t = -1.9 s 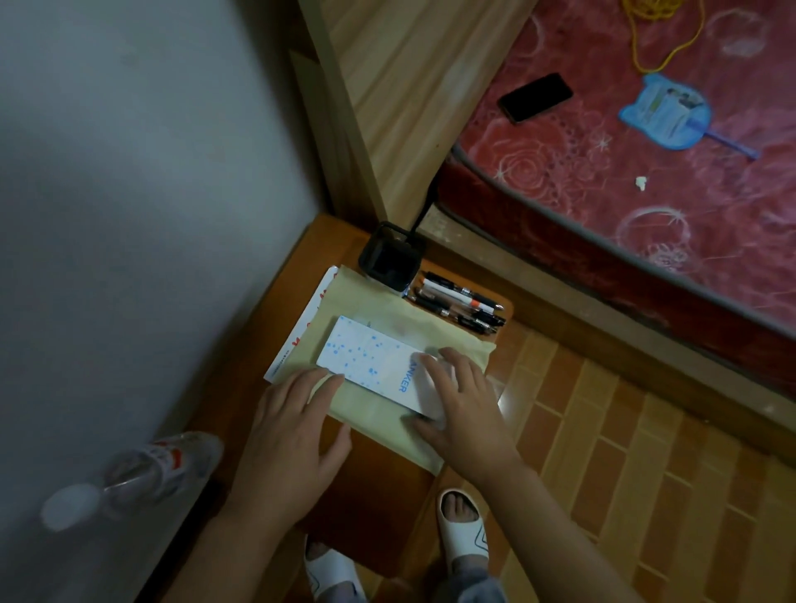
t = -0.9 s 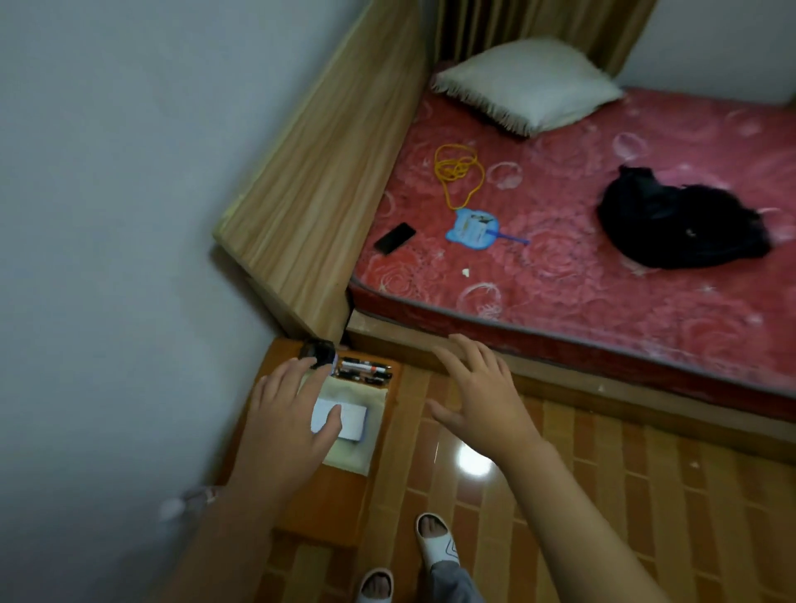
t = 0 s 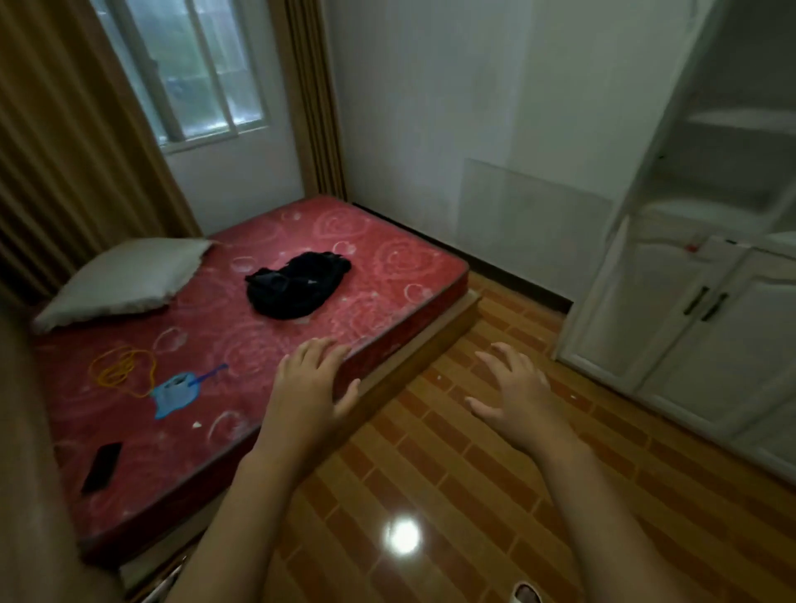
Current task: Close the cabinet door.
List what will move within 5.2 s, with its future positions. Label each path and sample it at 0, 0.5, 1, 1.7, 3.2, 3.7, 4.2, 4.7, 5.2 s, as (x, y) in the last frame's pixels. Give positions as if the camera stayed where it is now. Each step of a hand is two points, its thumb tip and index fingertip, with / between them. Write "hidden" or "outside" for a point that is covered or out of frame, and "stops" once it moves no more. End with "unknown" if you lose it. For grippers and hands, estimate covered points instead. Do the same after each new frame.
white glass cabinet door with butterfly stickers: (662, 112) (662, 112) (662, 112) (662, 112) outside outside outside outside outside
left hand: (354, 380)/(345, 352) (551, 294)/(536, 272) (635, 238)/(626, 215) (625, 136)/(624, 124) (726, 85)/(745, 51) (780, 82)/outside outside outside outside
right hand: (463, 395)/(478, 347) (639, 331)/(654, 296) (724, 270)/(740, 237) (689, 147)/(708, 120) (767, 46)/(783, 7) outside outside outside outside

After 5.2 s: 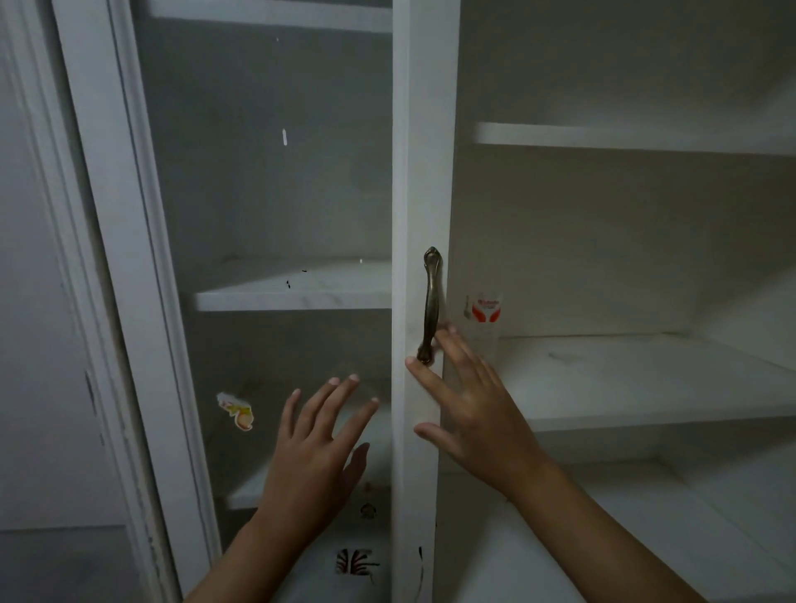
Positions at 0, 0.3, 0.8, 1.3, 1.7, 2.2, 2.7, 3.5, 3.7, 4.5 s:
white glass cabinet door with butterfly stickers: (286, 286) (285, 286) (286, 294) (282, 309) (282, 309) (282, 309) (282, 309) (282, 309) (282, 309) hidden
left hand: (360, 450)/(368, 402) (359, 436)/(367, 392) (359, 442)/(367, 394) (370, 533)/(366, 474) outside/(364, 595) outside outside unknown
right hand: (415, 424)/(416, 348) (414, 413)/(416, 344) (417, 421)/(419, 352) (475, 531)/(475, 454) outside/(504, 573) outside unknown

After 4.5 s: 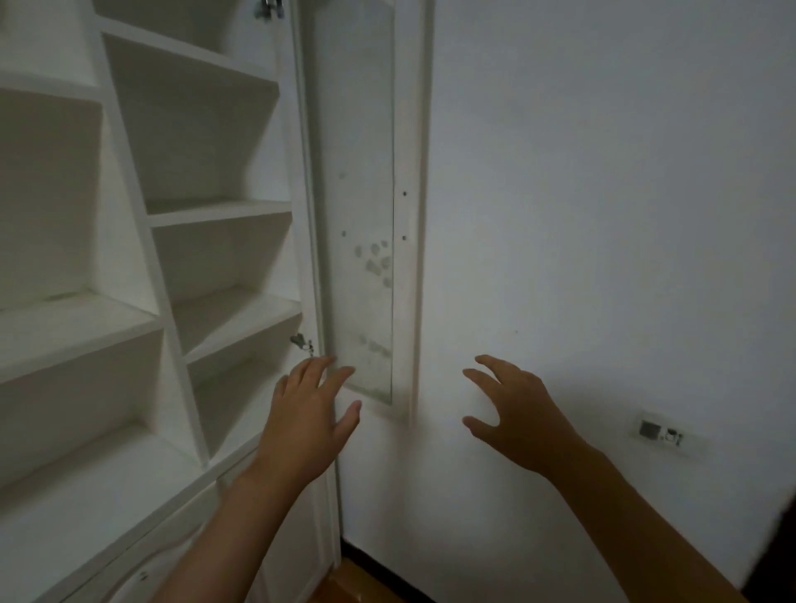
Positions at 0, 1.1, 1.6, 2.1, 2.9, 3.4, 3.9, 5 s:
white glass cabinet door with small stickers: (363, 205) (363, 205) (369, 217) (355, 223) (286, 225) (250, 203) (237, 188) (240, 210)
left hand: (357, 403)/(350, 373) (398, 279)/(387, 261) (403, 281)/(390, 261) (382, 287)/(368, 267) (282, 303)/(268, 284) (220, 300)/(200, 280) (189, 295)/(168, 288) (180, 299)/(159, 297)
right hand: (466, 422)/(469, 375) (424, 267)/(423, 234) (413, 265)/(414, 229) (387, 273)/(389, 235) (287, 282)/(285, 242) (220, 265)/(211, 222) (189, 264)/(175, 228) (179, 277)/(171, 234)

